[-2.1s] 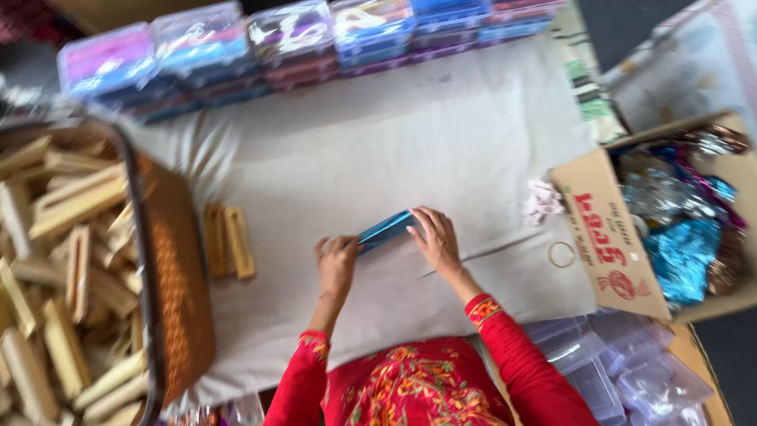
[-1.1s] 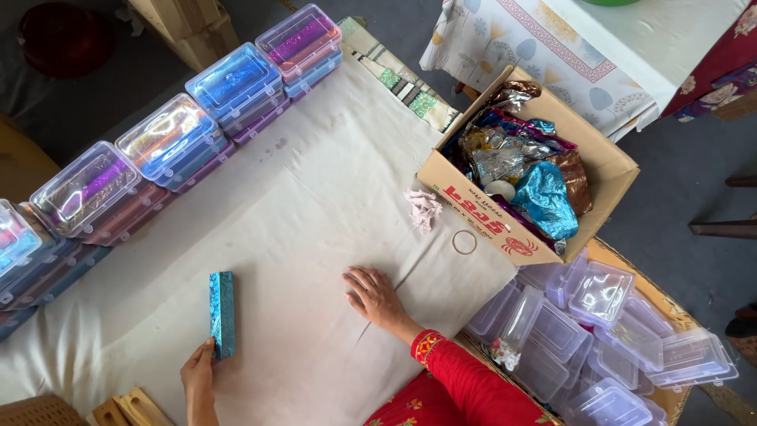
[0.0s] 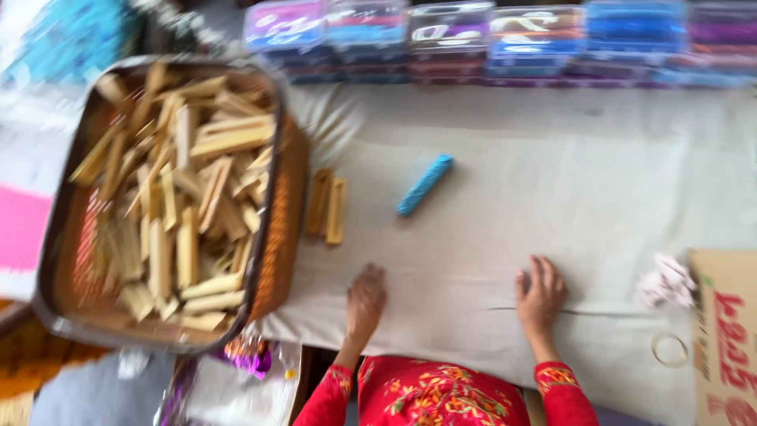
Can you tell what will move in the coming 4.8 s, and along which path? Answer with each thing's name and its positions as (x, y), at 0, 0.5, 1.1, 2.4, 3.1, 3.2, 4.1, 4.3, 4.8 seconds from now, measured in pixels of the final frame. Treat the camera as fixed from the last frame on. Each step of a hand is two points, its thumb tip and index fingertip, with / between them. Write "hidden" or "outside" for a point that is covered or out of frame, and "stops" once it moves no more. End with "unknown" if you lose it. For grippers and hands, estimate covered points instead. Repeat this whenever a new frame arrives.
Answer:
small pale pink rag: (666, 283) (666, 283) (632, 259) (521, 265) (522, 268) (524, 262) (560, 289) stops
pale slotted wooden block: (336, 211) (336, 211) (336, 211) (336, 211) (336, 211) (381, 269) (463, 257) (488, 250) (490, 259)
brown slotted wooden block: (318, 202) (318, 202) (318, 202) (318, 202) (361, 269) (368, 271) (456, 251) (484, 244) (483, 227)
left hand: (383, 289)/(380, 269) (340, 350)/(337, 335) (322, 332)/(321, 317) (346, 281)/(343, 272) (359, 289)/(341, 272) (363, 298)/(354, 277) (441, 273)/(445, 250) (470, 258)/(476, 240) (468, 238)/(472, 219)
right hand: (519, 271)/(533, 256) (579, 262)/(605, 247) (634, 262)/(641, 252) (525, 275)/(528, 272) (525, 276)/(529, 273) (526, 272)/(533, 269) (552, 301)/(562, 294) stops

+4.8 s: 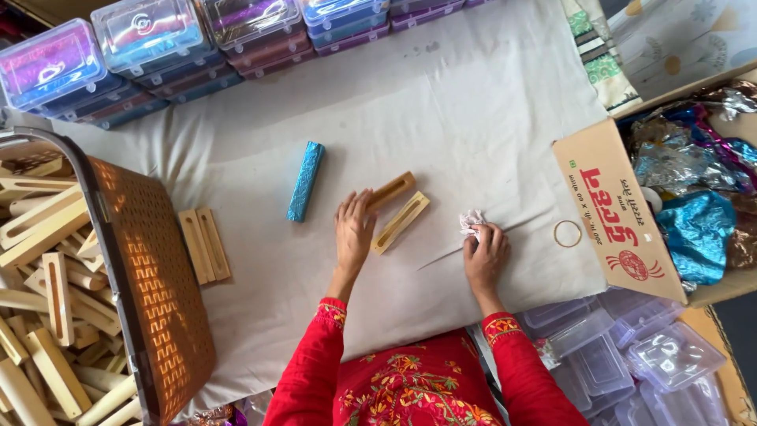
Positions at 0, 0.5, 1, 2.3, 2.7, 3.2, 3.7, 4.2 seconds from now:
small pale pink rag: (472, 224) (473, 221) (420, 223) (405, 218) (408, 214) (373, 249) (381, 241) (415, 207)
left hand: (374, 211)/(370, 192) (380, 249)/(379, 236) (377, 243)/(384, 239) stops
right hand: (472, 236)/(476, 227) (473, 234)/(478, 225) (434, 238)/(429, 221) (420, 230)/(401, 210) (422, 229)/(405, 209) (380, 264)/(372, 247) (399, 253)/(375, 240) (424, 222)/(409, 207)

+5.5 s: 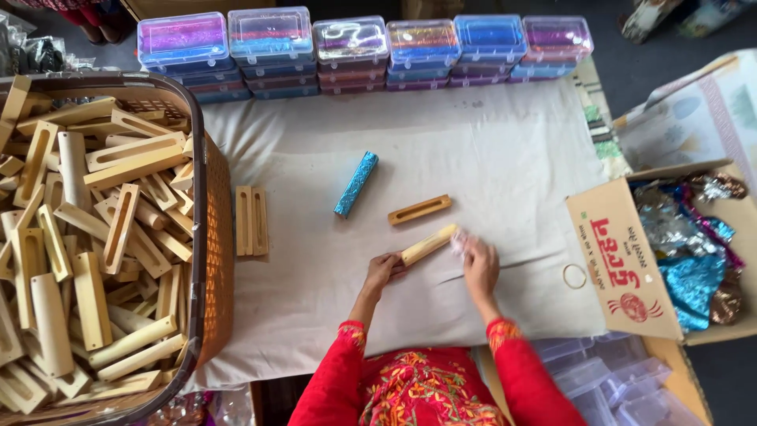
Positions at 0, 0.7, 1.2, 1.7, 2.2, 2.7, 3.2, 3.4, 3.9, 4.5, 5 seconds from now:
small pale pink rag: (459, 241) (456, 248) (448, 228) (436, 241) (422, 255) (442, 247) (444, 241) (469, 229) (481, 251) (441, 236) (433, 247)
left hand: (398, 253)/(405, 251) (405, 267)/(396, 249) stops
right hand: (468, 251)/(465, 239) (458, 257)/(459, 248) (447, 237)/(441, 224) (444, 250)/(436, 242) (432, 268)/(423, 259) (449, 263)/(440, 252) (451, 252)/(435, 237) (473, 236)/(464, 221) (478, 260)/(480, 250) (445, 249)/(435, 233) (442, 261)/(429, 242)

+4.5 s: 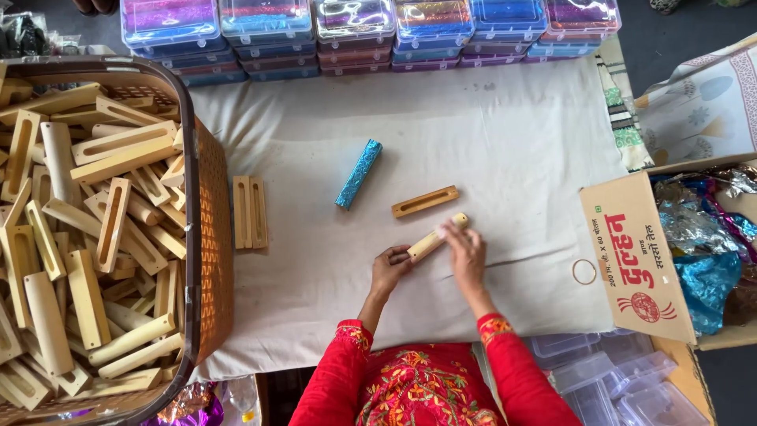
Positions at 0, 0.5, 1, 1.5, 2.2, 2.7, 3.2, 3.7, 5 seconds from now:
small pale pink rag: (447, 230) (438, 240) (421, 254) (419, 251) (424, 252) (419, 256) (439, 242) (456, 231) (484, 255)
right hand: (450, 243)/(441, 226) (447, 255)/(435, 235) (426, 270)/(415, 252) (431, 266)/(417, 247) (439, 263)/(425, 244) (436, 270)/(416, 251) (441, 255)/(432, 238) (458, 240)/(444, 227) (482, 266)/(480, 250)

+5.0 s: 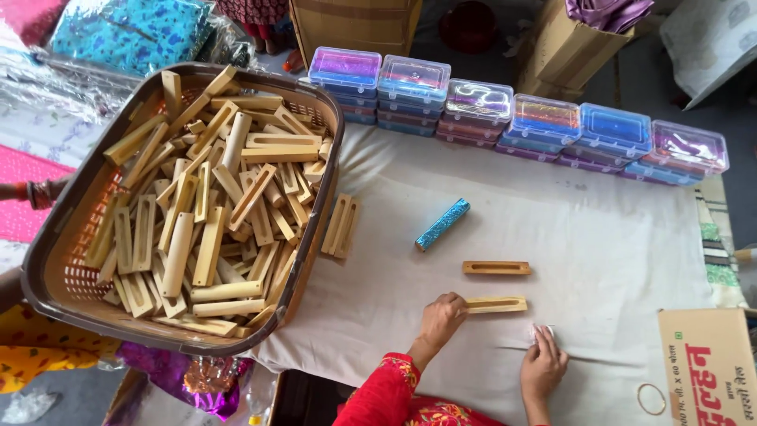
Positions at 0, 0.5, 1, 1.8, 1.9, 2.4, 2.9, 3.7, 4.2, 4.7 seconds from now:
small pale pink rag: (541, 334) (521, 318) (522, 296) (485, 312) (516, 303) (499, 316) (499, 308) (539, 301) (531, 301) (527, 303)
left hand: (464, 312)/(465, 306) (478, 322)/(476, 314) (468, 317)/(471, 310) stops
right hand: (536, 344)/(538, 328) (523, 329)/(527, 308) (518, 306)/(515, 289) (495, 327)/(485, 307) (520, 319)/(510, 297) (498, 327)/(498, 314) (501, 324)/(494, 302) (531, 321)/(530, 294) (529, 318)/(523, 295) (524, 321)/(521, 302)

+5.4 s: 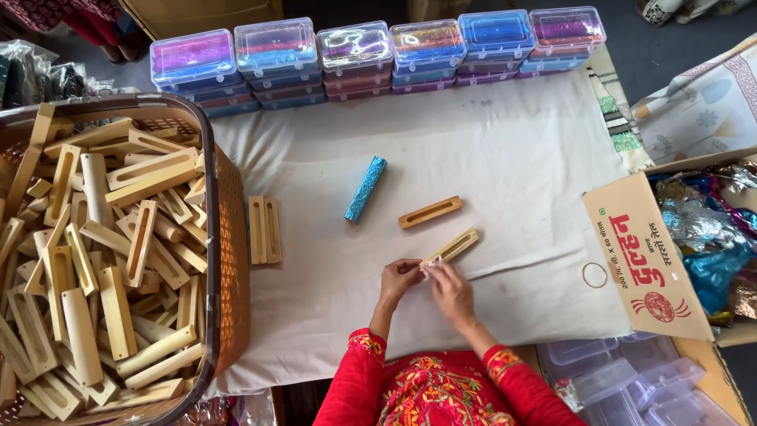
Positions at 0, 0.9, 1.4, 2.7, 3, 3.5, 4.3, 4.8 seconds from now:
small pale pink rag: (429, 267) (472, 232) (467, 222) (448, 249) (458, 242) (494, 246) stops
pale slotted wooden block: (451, 250) (446, 252) (443, 250) (447, 252) (444, 252) (422, 240) (417, 186) (417, 186)
left hand: (420, 267)/(421, 262) (421, 266)/(420, 261) (423, 265)/(419, 254) (419, 263)/(422, 258) (418, 265)/(420, 259) (396, 261)/(396, 254) (403, 259)/(394, 260) (412, 245)/(418, 229)
right hand: (436, 278)/(430, 267) (475, 246)/(467, 227) (475, 233)/(470, 218) (452, 266)/(441, 247) (463, 259)/(450, 241) (493, 262)/(492, 241) stops

